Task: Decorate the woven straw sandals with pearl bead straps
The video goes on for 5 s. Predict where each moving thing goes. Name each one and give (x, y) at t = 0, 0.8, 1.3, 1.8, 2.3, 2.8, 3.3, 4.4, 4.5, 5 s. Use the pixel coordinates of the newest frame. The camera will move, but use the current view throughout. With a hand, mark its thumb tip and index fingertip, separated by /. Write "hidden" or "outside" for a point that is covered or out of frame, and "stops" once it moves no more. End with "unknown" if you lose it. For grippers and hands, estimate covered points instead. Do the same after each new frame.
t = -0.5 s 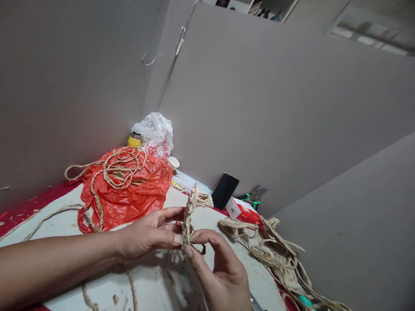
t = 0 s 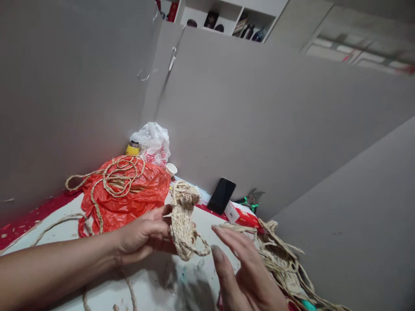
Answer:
woven straw sandal with pearl strap: (185, 220) (182, 216) (182, 218) (183, 222) (185, 225) (191, 227) (189, 239) (205, 255) (205, 258) (203, 265)
left hand: (179, 238)/(188, 215) (169, 206)/(191, 224) (170, 206)/(187, 214) (171, 211)/(187, 216) (173, 218)/(188, 226) (173, 237)/(184, 226) (172, 213)/(196, 244) (189, 243)/(187, 237) (190, 244)/(188, 242) (190, 247)/(180, 252)
right hand: (213, 252)/(211, 235) (203, 253)/(198, 241) (189, 250)/(183, 240) (190, 254)/(181, 242) (176, 259)/(179, 244) (176, 255)/(174, 266) (238, 223)/(226, 208) (236, 233)/(220, 223) (237, 236)/(220, 224) (237, 244)/(221, 230)

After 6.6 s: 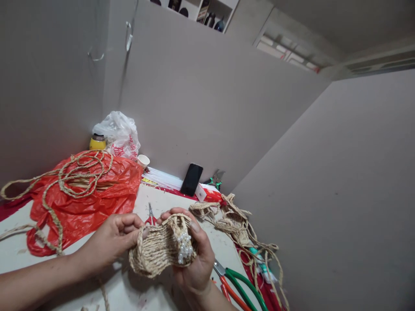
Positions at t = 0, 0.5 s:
woven straw sandal with pearl strap: (163, 246) (170, 239)
left hand: (151, 233)/(144, 240) (152, 235)/(155, 238)

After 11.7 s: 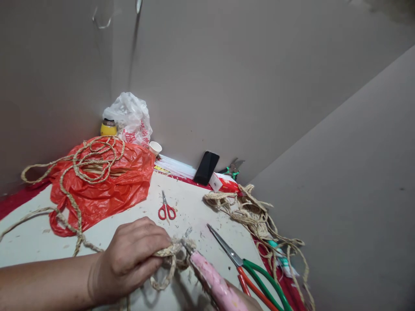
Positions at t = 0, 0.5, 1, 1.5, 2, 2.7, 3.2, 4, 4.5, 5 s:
woven straw sandal with pearl strap: (172, 258) (156, 207) (173, 203) (214, 276) outside (212, 205) (207, 206) (211, 212) (235, 208) (254, 216)
left hand: (158, 258)/(174, 253) (144, 199)/(144, 197) (143, 214)/(147, 192) outside/(177, 237) (204, 271)/(205, 232) (217, 200)/(214, 183) (211, 199)/(206, 183) (216, 204)/(210, 187) (206, 192)/(198, 193) (205, 203)/(200, 204)

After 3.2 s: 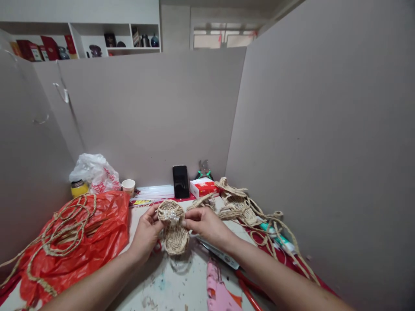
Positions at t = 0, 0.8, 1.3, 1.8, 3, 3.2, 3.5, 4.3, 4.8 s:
woven straw sandal with pearl strap: (172, 227) (175, 232) (192, 219) (205, 219) (192, 240) (192, 237) (190, 239) (186, 245) (172, 231)
left hand: (172, 219)/(168, 205) (173, 223)/(169, 208) (167, 215)/(165, 218) (172, 225)/(171, 228) (180, 231)/(179, 237) (178, 228)/(181, 232) (181, 229)/(182, 234) (187, 238)/(193, 233) (174, 224)/(178, 223)
right hand: (182, 225)/(180, 226) (179, 223)/(174, 214) (193, 213)/(195, 214) (208, 212)/(206, 211) (191, 229)/(188, 224) (192, 226)/(190, 223) (191, 231)/(189, 228) (187, 235)/(184, 230) (199, 215)/(202, 230)

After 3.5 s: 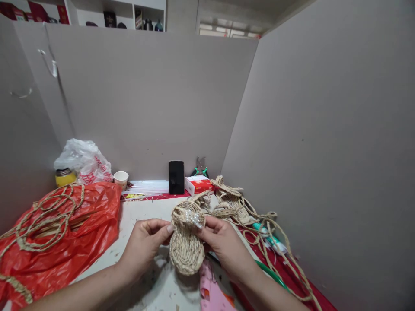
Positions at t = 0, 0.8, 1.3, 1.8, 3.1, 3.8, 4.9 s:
woven straw sandal with pearl strap: (187, 238) (183, 243) (166, 228) (165, 225) (164, 226) (161, 228) (174, 269)
left hand: (178, 227)/(178, 231) (185, 237)/(190, 231) (169, 221)/(173, 219) (167, 219)/(170, 218) (175, 225)/(178, 223) (179, 231)/(175, 223) (162, 235)/(175, 205)
right hand: (189, 228)/(186, 225) (185, 233)/(180, 227) (198, 211)/(199, 228) (186, 236)/(185, 234) (181, 241)/(179, 243) (184, 243)/(182, 234) (219, 247)/(201, 244)

